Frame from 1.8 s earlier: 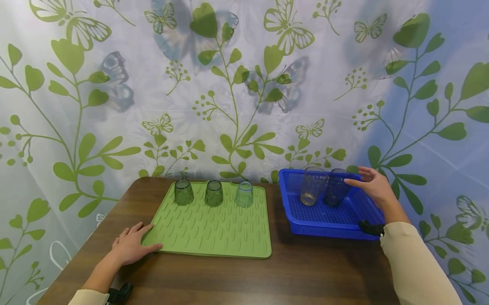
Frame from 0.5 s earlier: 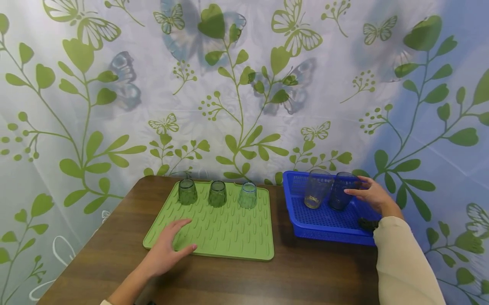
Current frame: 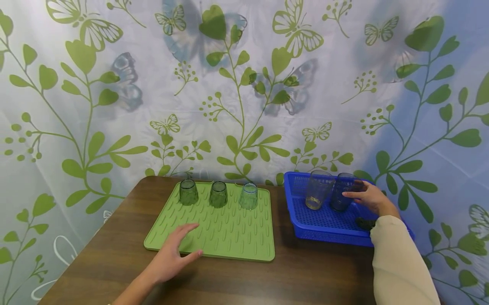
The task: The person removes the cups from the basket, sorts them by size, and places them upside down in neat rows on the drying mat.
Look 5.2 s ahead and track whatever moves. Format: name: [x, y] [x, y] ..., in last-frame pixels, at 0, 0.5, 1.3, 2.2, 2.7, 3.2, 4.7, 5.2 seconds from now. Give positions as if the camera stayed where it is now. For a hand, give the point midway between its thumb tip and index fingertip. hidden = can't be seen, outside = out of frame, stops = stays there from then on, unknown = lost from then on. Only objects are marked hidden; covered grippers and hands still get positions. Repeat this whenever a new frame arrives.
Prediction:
tall gray glass: [342, 192] [343, 192] [354, 186] [341, 185] [327, 187] [309, 193] [257, 219] [254, 222]
left hand: [204, 238] [209, 237] [214, 230] [223, 223] [227, 222] [233, 221] [249, 216] [252, 218]
right hand: [354, 187] [353, 187] [362, 180] [346, 177] [332, 180] [311, 189] [258, 220] [253, 224]

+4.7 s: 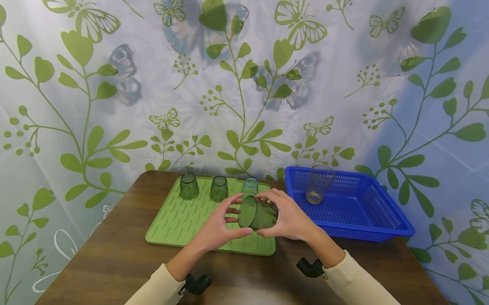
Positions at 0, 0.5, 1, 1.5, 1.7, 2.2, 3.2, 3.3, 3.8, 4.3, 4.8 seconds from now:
tall gray glass: [258, 214] [256, 218] [255, 218] [254, 218] [254, 218] [253, 218] [251, 221] [250, 221] [241, 219] [234, 211] [227, 205]
left hand: [250, 211] [254, 214] [253, 216] [246, 216] [241, 215] [234, 217] [232, 217] [230, 217] [211, 219] [184, 219] [171, 223]
right hand: [259, 215] [254, 220] [253, 221] [260, 215] [266, 214] [271, 215] [267, 221] [266, 221] [258, 217] [250, 209] [244, 202]

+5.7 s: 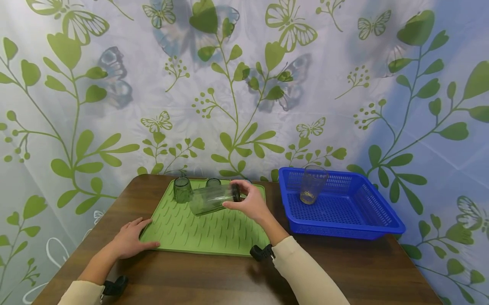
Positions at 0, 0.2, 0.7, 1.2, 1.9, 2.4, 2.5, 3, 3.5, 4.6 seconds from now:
tall gray glass: [214, 199] [211, 198] [206, 199] [200, 201] [193, 204] [191, 205] [191, 205] [190, 207] stops
right hand: [229, 193] [226, 192] [218, 190] [205, 191] [194, 192] [189, 193] [189, 193] [189, 194] [189, 195] [191, 199]

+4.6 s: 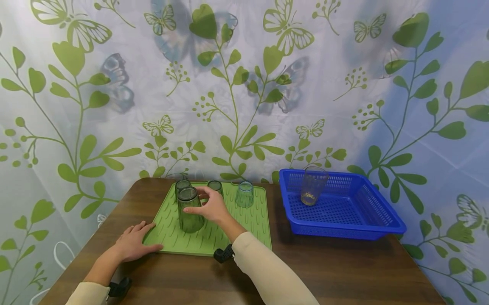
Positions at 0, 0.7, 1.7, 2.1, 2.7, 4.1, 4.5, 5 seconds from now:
right hand: [191, 199] [204, 207] [242, 214] [256, 212] [290, 197] [325, 169] stops

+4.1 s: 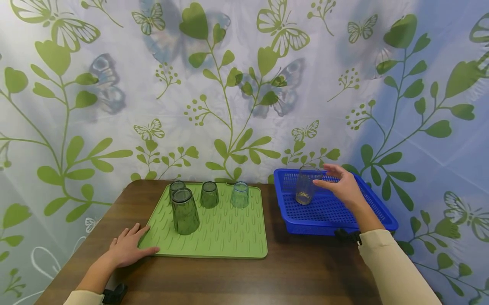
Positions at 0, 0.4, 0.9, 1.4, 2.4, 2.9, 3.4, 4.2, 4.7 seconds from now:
tall yellow glass: [307, 185] [307, 185] [307, 185] [307, 185] [318, 189] [318, 190] [318, 188] [323, 187] [321, 190]
right hand: [323, 173] [322, 173] [321, 173] [321, 176] [319, 183] [318, 183] [317, 181] [318, 178] [311, 181]

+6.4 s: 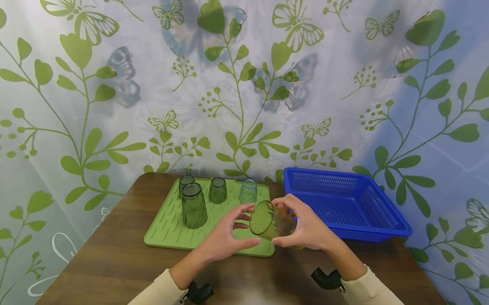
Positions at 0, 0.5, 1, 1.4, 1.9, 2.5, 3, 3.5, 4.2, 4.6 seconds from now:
tall yellow glass: [274, 222] [265, 229] [265, 231] [266, 230] [266, 229] [265, 229] [264, 229] [261, 228] [255, 217] [253, 212]
left hand: [261, 221] [264, 225] [264, 229] [261, 228] [252, 225] [247, 225] [245, 225] [239, 223] [205, 219] [184, 221]
right hand: [275, 223] [265, 232] [263, 236] [264, 234] [275, 226] [277, 228] [277, 229] [274, 227] [271, 215] [267, 209]

